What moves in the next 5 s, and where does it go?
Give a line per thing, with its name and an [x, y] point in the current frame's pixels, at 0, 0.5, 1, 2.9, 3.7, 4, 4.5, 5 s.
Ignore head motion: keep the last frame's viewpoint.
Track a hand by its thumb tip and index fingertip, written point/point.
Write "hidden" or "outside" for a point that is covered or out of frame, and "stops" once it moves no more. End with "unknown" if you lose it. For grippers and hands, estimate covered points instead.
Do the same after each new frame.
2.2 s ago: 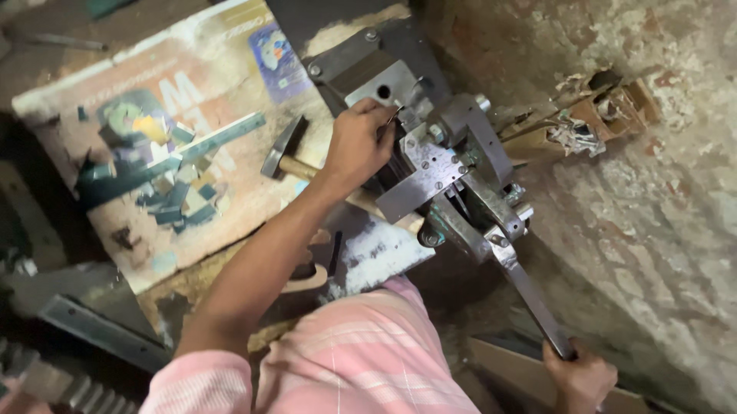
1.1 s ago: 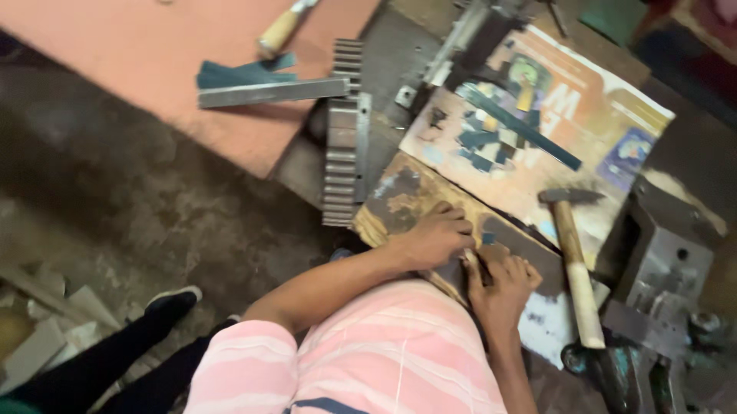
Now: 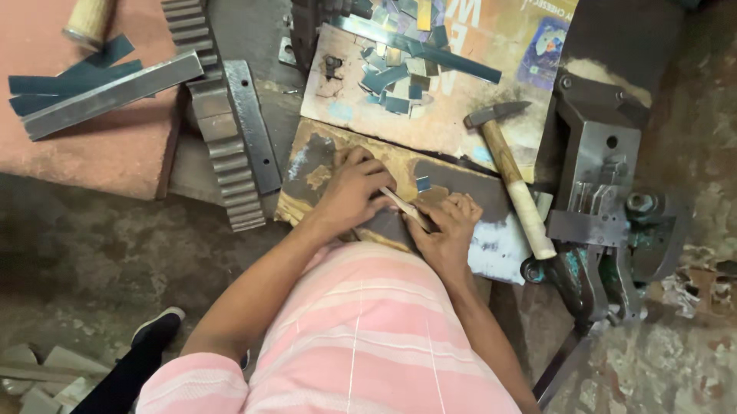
bent blue steel strip: [419, 212] [417, 209] [417, 208] [597, 199] [575, 173] [419, 197] [405, 209] [407, 215]
steel lever of the bending machine: [561, 362] [561, 362] [561, 362] [475, 394] [503, 382] [553, 388] stops
J-shaped wooden template: [403, 206] [400, 200] [400, 200] [413, 238] [413, 238] [413, 238] [401, 216] [395, 216]
left hand: [393, 209]/[392, 189] [389, 202]/[391, 186] [392, 207]/[398, 184] [569, 195]/[588, 193] [538, 186]/[551, 170] [403, 208]/[428, 187] [390, 217]/[394, 192] [386, 216]/[390, 205]
right hand: [407, 219]/[416, 205] [407, 214]/[414, 200] [405, 213]/[412, 199] outside outside [507, 303]/[537, 294] [399, 232]/[416, 205] [395, 225]/[408, 208]

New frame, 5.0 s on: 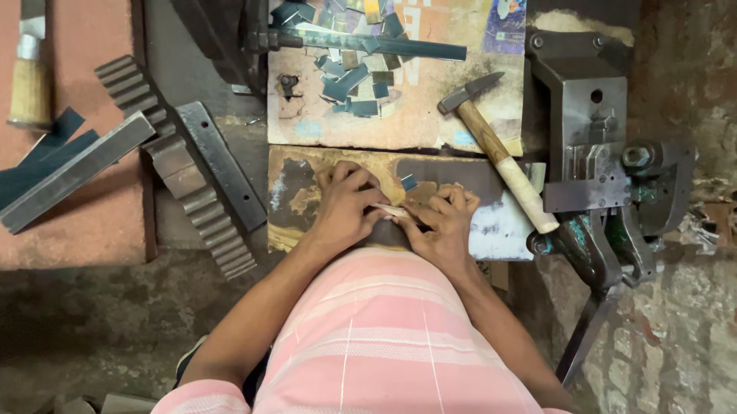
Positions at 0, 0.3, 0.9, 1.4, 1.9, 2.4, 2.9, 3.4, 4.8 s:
bent blue steel strip: [405, 208] [400, 206] [411, 207] [409, 198] [512, 163] [587, 143] [595, 139] [420, 194] [390, 205]
steel lever of the bending machine: [583, 340] [583, 340] [583, 340] [583, 340] [583, 340] [543, 383] [533, 356] [585, 349] [585, 349]
J-shaped wooden template: [394, 212] [393, 209] [401, 209] [403, 208] [405, 228] [405, 228] [405, 228] [405, 228] [381, 209]
left hand: [385, 214]/[386, 202] [388, 216]/[383, 198] [396, 214]/[400, 195] [401, 212]/[407, 182] [488, 173]/[494, 168] [570, 145]/[583, 137] [564, 141]/[591, 137] [398, 197]/[422, 183] [370, 210]/[367, 196]
right hand: [396, 221]/[404, 201] [398, 221]/[406, 201] [399, 213]/[406, 197] [416, 207]/[420, 199] [551, 299]/[593, 307] outside [529, 396]/[538, 412] [565, 355]/[595, 339] [389, 224]/[395, 206]

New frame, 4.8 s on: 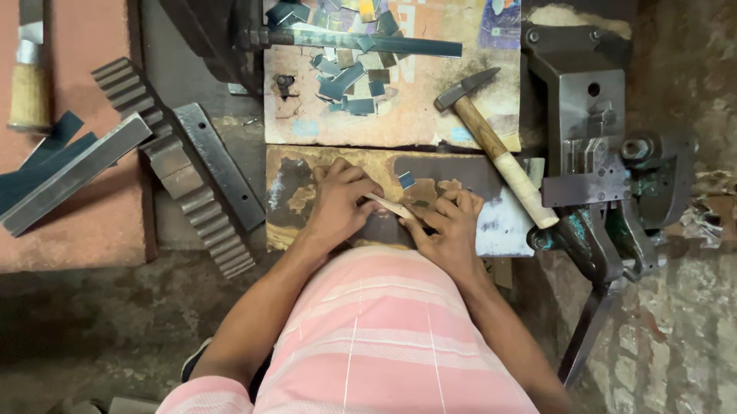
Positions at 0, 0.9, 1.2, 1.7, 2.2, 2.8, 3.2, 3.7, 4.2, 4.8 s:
bent blue steel strip: [403, 205] [420, 211] [425, 205] [425, 204] [402, 183] [235, 260] [262, 260] [255, 255] [251, 257] [232, 300]
wooden-handled hammer: [502, 158] [502, 158] [502, 158] [502, 158] [502, 158] [518, 129] [396, 277] [322, 355] [323, 359] [457, 275]
J-shaped wooden template: [394, 208] [413, 213] [422, 213] [420, 212] [414, 209] stops
left hand: [383, 209]/[380, 196] [400, 215]/[414, 199] [402, 212]/[413, 200] [400, 212]/[410, 201] [405, 226]/[401, 193] [248, 253]/[236, 246] [268, 252]/[235, 216] [264, 247]/[235, 204] [258, 248]/[231, 207] [257, 285]/[215, 258]
right hand: [402, 223]/[409, 205] [410, 223]/[418, 201] [424, 224]/[440, 193] [424, 223]/[440, 187] [429, 204]/[431, 200] [503, 123]/[517, 115] [391, 274]/[388, 272] [296, 373]/[318, 354] [298, 364]/[317, 364] [440, 270]/[461, 273]

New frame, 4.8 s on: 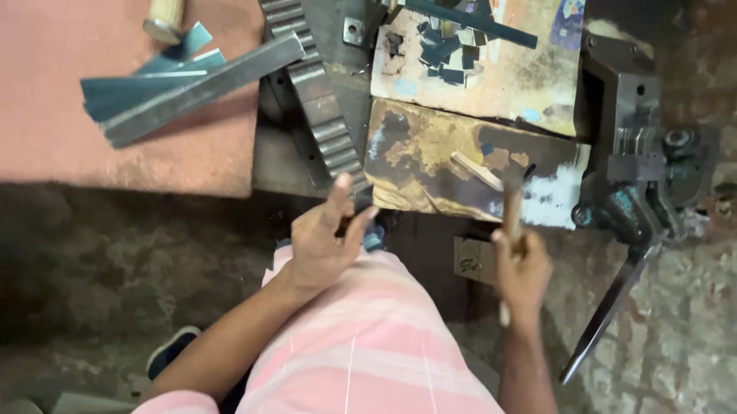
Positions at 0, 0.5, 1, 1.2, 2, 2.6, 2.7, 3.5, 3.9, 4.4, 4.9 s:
bent blue steel strip: [355, 216] [423, 185] [474, 163] [484, 176] [487, 176] [495, 169] [488, 151] [360, 180] [376, 173] [362, 173] [354, 167]
wooden-handled hammer: [510, 239] [544, 138] [544, 138] [544, 138] [544, 138] [544, 138] [544, 138] [563, 121] [459, 252] [435, 280] [415, 270]
J-shaped wooden template: [480, 173] [480, 173] [480, 173] [483, 183] [487, 177] [502, 176] [494, 176] stops
left hand: [375, 208]/[357, 172] [477, 182]/[468, 166] [477, 185]/[478, 158] [468, 195]/[479, 157] [475, 186]/[475, 170] [489, 189]/[490, 157] [503, 199]/[494, 161] [372, 175]/[347, 160] [389, 172]/[361, 122] [376, 171]/[350, 121] [369, 166]/[345, 116]
right hand: [497, 233]/[510, 240] [527, 165]/[530, 150] [501, 186]/[501, 175] [503, 189]/[497, 176] [486, 187]/[493, 172] [501, 176]/[505, 167] [513, 173]/[516, 165] [550, 118]/[556, 132] [467, 253]/[447, 250] [425, 297]/[414, 290] [410, 289]/[405, 294]

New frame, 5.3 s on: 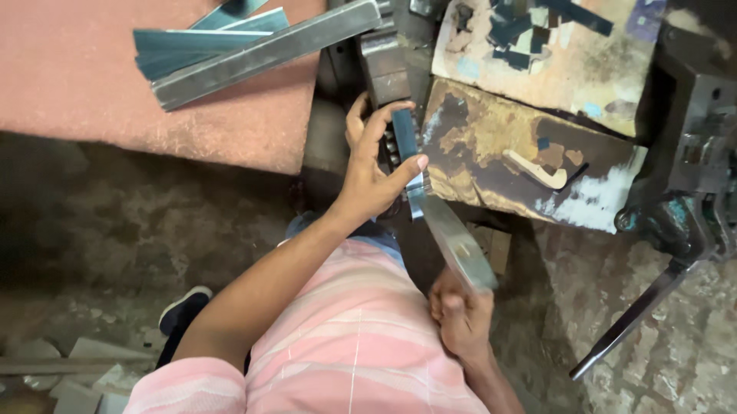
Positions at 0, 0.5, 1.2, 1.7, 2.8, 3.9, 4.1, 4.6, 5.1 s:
bent blue steel strip: [410, 162] [408, 174] [500, 187] [511, 182] [516, 179] [642, 171] [636, 173] [677, 168] [516, 189]
wooden-handled hammer: [458, 279] [489, 245] [557, 160] stops
steel lever of the bending machine: [624, 323] [624, 323] [624, 323] [624, 323] [624, 323] [504, 349] [508, 356] [517, 336] [609, 327]
J-shaped wooden template: [536, 170] [536, 170] [536, 170] [505, 188] [496, 181] [482, 203] stops
left hand: [425, 161]/[408, 106] [420, 174]/[399, 125] [509, 186]/[494, 175] [500, 197]/[511, 162] [492, 184]/[502, 171] [629, 170]/[639, 167] [621, 172]/[633, 170] [648, 162]/[672, 163] [485, 189]/[507, 174]
right hand: [447, 288]/[437, 290] [495, 246]/[481, 252] [528, 212]/[531, 201] [512, 191]/[513, 176] [516, 189]/[522, 177] [507, 376]/[510, 390] [519, 384]/[523, 400] [510, 359]/[518, 369] [521, 220]/[549, 185]

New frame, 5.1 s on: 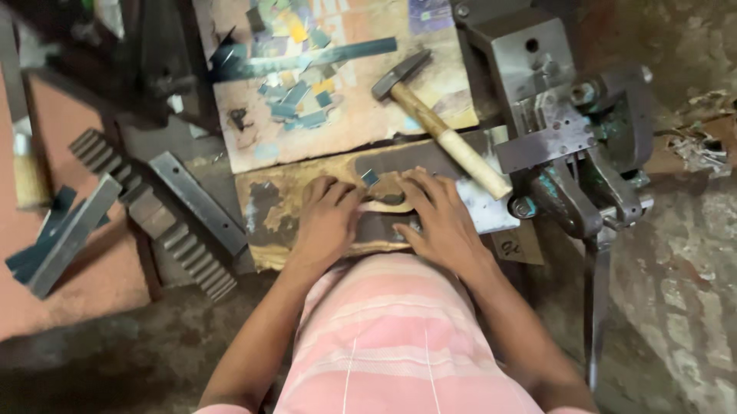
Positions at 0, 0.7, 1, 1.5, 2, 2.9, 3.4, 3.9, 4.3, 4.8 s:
bent blue steel strip: [380, 201] [385, 202] [386, 198] [351, 175] [186, 281] [209, 250] [200, 254] [201, 256] [199, 252] [186, 272]
wooden-handled hammer: [443, 136] [443, 136] [443, 136] [443, 136] [435, 108] [337, 315] [327, 341] [339, 342] [322, 333] [410, 243]
J-shaped wooden template: [386, 207] [380, 205] [380, 201] [351, 192] stops
left hand: [354, 214]/[365, 191] [362, 209]/[373, 190] [361, 206]/[372, 192] [357, 221]/[333, 190] [207, 272]/[169, 271] [225, 247]/[178, 212] [217, 253]/[173, 217] [216, 253]/[173, 218] [214, 254]/[175, 218] [207, 268]/[164, 247]
right hand: [404, 227]/[406, 183] [378, 212]/[383, 197] [376, 215]/[380, 197] [380, 201]/[379, 193] [419, 108]/[431, 92] [301, 346]/[323, 331] [281, 367]/[308, 360] [291, 363]/[314, 350] [278, 354]/[308, 358] [377, 250]/[398, 256]

